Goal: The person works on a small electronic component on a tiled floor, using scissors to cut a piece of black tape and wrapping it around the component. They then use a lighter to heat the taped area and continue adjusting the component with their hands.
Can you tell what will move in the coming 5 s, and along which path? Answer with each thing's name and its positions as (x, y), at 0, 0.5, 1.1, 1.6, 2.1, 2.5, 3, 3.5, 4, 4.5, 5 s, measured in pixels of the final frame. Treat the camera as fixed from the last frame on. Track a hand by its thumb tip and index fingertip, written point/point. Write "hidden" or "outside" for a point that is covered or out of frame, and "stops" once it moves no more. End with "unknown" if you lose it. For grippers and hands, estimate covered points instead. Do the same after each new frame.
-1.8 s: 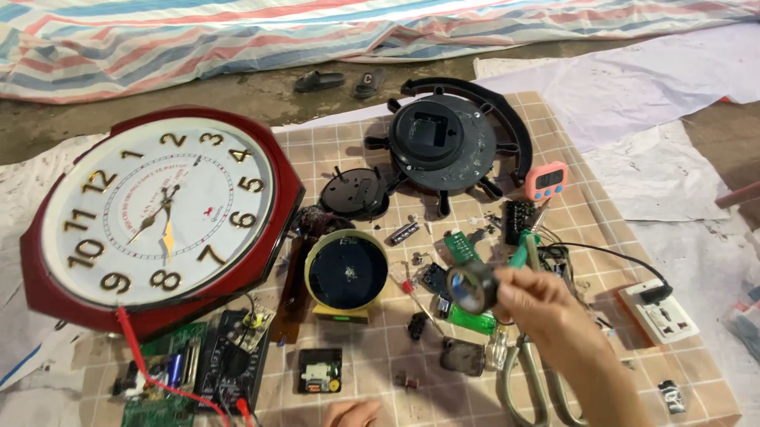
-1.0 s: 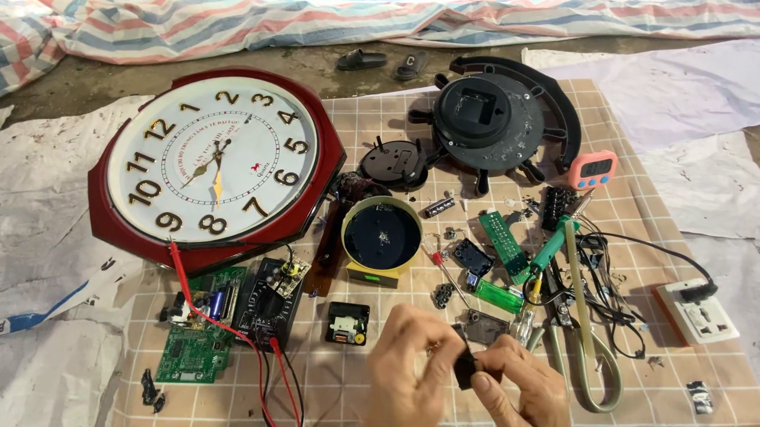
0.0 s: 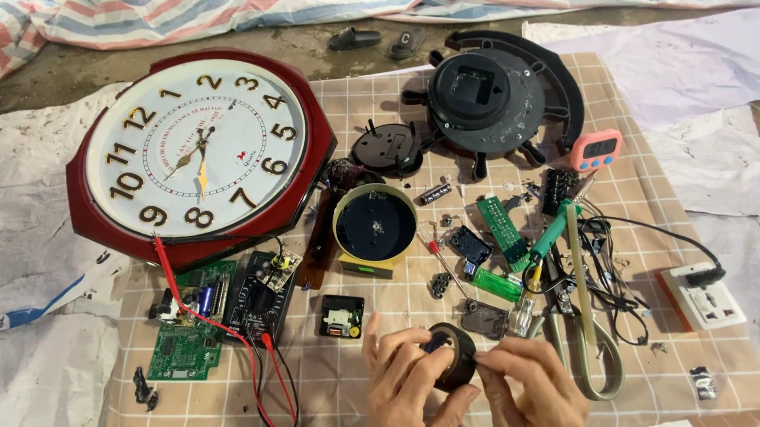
roll of black tape: (450, 356) (445, 360) (405, 408) (412, 384) (403, 375) (413, 383) (414, 381) (420, 376) (418, 363) (408, 320) (420, 315)
long yellowish glue stick: (581, 275) (581, 275) (581, 275) (581, 275) (581, 275) (581, 275) (581, 275) (581, 275) (581, 275) (584, 264) (602, 262)
left hand: (479, 384)/(457, 358) (460, 383)/(446, 376) (414, 408)/(413, 410) (435, 411)/(419, 396) (422, 401)/(411, 380) (435, 402)/(426, 386) (429, 398)/(429, 390) (419, 406)/(437, 390) (410, 397)/(420, 386) (406, 360)/(420, 339) (404, 329)/(412, 310)
right hand: (479, 361)/(486, 357) (474, 364)/(467, 363) outside/(435, 418) (476, 398)/(455, 397) (440, 397)/(442, 375) (444, 390)/(446, 396) (456, 404)/(465, 407) (439, 397)/(438, 401) (555, 359)/(564, 342) (583, 310)/(599, 301) (614, 314)/(621, 319)

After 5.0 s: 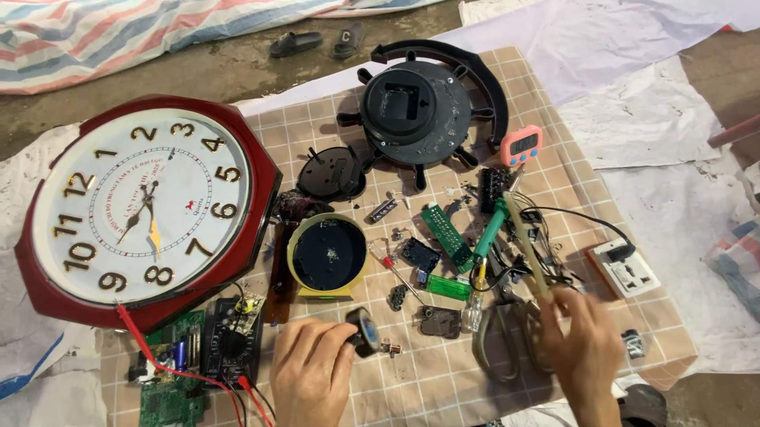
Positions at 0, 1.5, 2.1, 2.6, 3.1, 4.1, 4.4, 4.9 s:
roll of black tape: (362, 332) (382, 381) (387, 362) (370, 341) (368, 340) (421, 371) (423, 373) (429, 377)
large scissors with gray handles: (508, 308) (508, 308) (508, 308) (518, 318) (588, 355) (496, 352) (501, 354) (498, 363)
left hand: (349, 347)/(353, 330) (346, 371)/(342, 364) (376, 345)/(379, 336) (372, 330)/(364, 329) (369, 315)/(364, 314) (433, 348)/(430, 339) (433, 349)/(429, 342) (439, 352)/(436, 345)
right hand: (549, 295)/(555, 298) (370, 422)/(372, 347) (391, 414)/(408, 322) (518, 358)/(546, 322) (580, 389)/(601, 367) (478, 407)/(518, 347) (487, 409)/(523, 356) (481, 424)/(516, 355)

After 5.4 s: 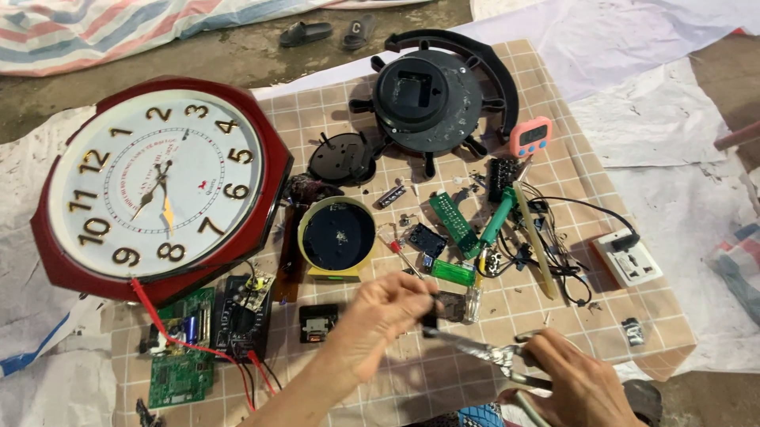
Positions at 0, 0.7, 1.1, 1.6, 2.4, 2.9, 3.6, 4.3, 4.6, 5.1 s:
roll of black tape: (430, 318) (442, 244) (430, 254) (427, 245) (411, 244) stops
large scissors with gray handles: (509, 361) (589, 282) stops
small copper coil component: (396, 329) (396, 329) (396, 329) (396, 329) (396, 329) (396, 329) (396, 329) (392, 336) (389, 339) (395, 349)
small piece of black tape: hidden hidden hidden hidden (426, 351) (482, 348) (493, 363) (471, 370) (442, 350) (406, 341)
left hand: (427, 302)/(418, 292) (444, 219)/(441, 215) (449, 240)/(449, 235) (451, 241)/(450, 238) (420, 349)/(427, 341) (381, 321)/(382, 312) (375, 329)/(386, 328) (381, 321)/(381, 327) (380, 340)/(384, 335) (385, 361)/(384, 346)
right hand: (500, 391)/(522, 355) (583, 302)/(611, 289) (521, 288)/(529, 274) (498, 305)/(501, 290) (431, 361)/(433, 344) (483, 350)/(486, 343) (500, 368)/(503, 361) (478, 377)/(480, 368) (445, 359)/(445, 337) (409, 351)/(408, 339)

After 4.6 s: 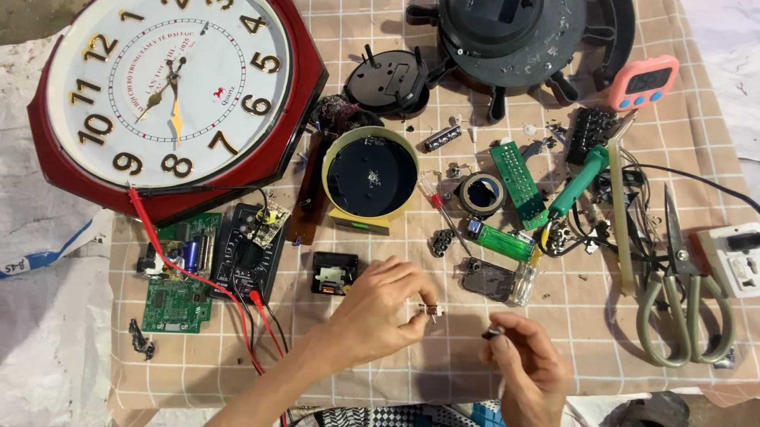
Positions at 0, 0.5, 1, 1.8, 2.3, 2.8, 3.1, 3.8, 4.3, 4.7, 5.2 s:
small copper coil component: (430, 311) (438, 325) (443, 334) (454, 345) (459, 335) (471, 339) (472, 343) (481, 354) (492, 350) (501, 343) (483, 339)
small piece of black tape: (492, 333) (450, 316) (444, 323) (455, 336) (458, 330) (466, 335) (471, 336) (478, 350) (489, 343) (484, 339) (478, 334)
left hand: (419, 310)/(426, 305) (428, 338)/(430, 320) (426, 338)/(431, 332) (440, 347)/(447, 339) (445, 346)/(450, 334) (461, 352)/(462, 348) (458, 348)/(459, 324) (464, 360)/(464, 349) (471, 348)/(468, 346) (494, 365)/(483, 354) (467, 342)/(464, 344)
right hand: (494, 344)/(497, 318) (453, 329)/(453, 314) (447, 336)/(438, 326) (455, 353)/(443, 343) (454, 345)/(445, 338) (474, 346)/(464, 334) (479, 345)/(465, 336) (485, 354)/(472, 350) (502, 349)/(491, 341) (507, 345)/(495, 340) (487, 340)/(477, 332)

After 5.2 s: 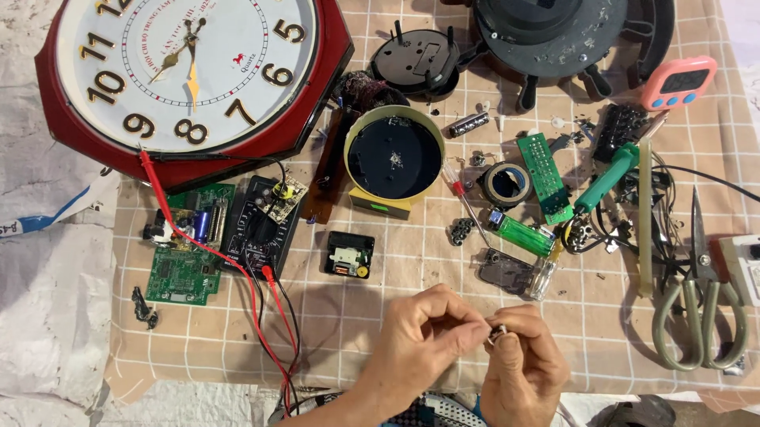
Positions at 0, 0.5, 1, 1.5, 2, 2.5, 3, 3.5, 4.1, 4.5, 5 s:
small copper coil component: (498, 333) (486, 333) (475, 326) (460, 314) (464, 314) (461, 316) (467, 332) (461, 319) (465, 316) (459, 319) (451, 327)
small piece of black tape: (496, 329) hidden hidden hidden (470, 311) (467, 306) (474, 324) (467, 311) (464, 303) (461, 305) (461, 319)
left hand: (486, 337)/(483, 339) (473, 343)/(475, 324) (474, 334)/(486, 319) (463, 323)/(456, 311) (455, 323)/(449, 309) (453, 328)/(449, 302) (453, 342)/(455, 322) (454, 331)/(449, 312) (441, 330)/(442, 297) (450, 342)/(443, 308) (451, 348)/(448, 320)
right hand: (505, 334)/(493, 326) (488, 335)/(479, 323) (481, 329)/(505, 309) (466, 306)/(471, 314) (490, 310)/(469, 304) (502, 317)/(489, 306) (484, 316)/(483, 317) (464, 334)/(477, 326) (471, 333)/(481, 317) (466, 338)/(478, 325) (487, 340)/(483, 329)

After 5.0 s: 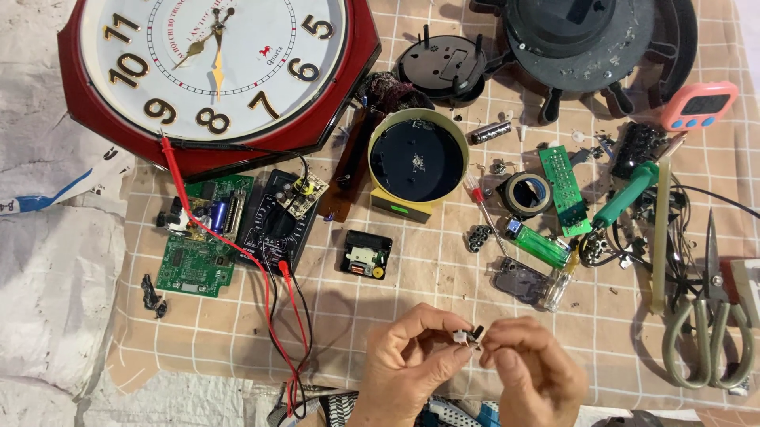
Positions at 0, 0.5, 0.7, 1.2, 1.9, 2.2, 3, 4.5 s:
large scissors with gray handles: (712, 300) (712, 300) (712, 300) (751, 327) (541, 382) (529, 384) (538, 394) (673, 329)
small copper coil component: (467, 339) (475, 341) (464, 328) (480, 319) (483, 334) (489, 343) (493, 353) (524, 402)
small piece of black tape: (477, 332) (486, 339) (475, 322) (492, 313) (496, 332) (503, 342) hidden (533, 407)
left hand: (466, 360)/(464, 332) (470, 358)/(471, 337) (465, 345)/(463, 323) (479, 337)/(476, 314) (480, 353)/(484, 330) (484, 361)/(489, 340) (487, 371)/(490, 350) (517, 416)/(524, 387)
right hand: (500, 354)/(496, 343) (496, 349)/(496, 346) (673, 329)/(703, 321) (719, 377)/(751, 367) (526, 390)/(533, 377) (518, 388)/(521, 374) (542, 385)/(539, 398) (541, 379)/(522, 354)

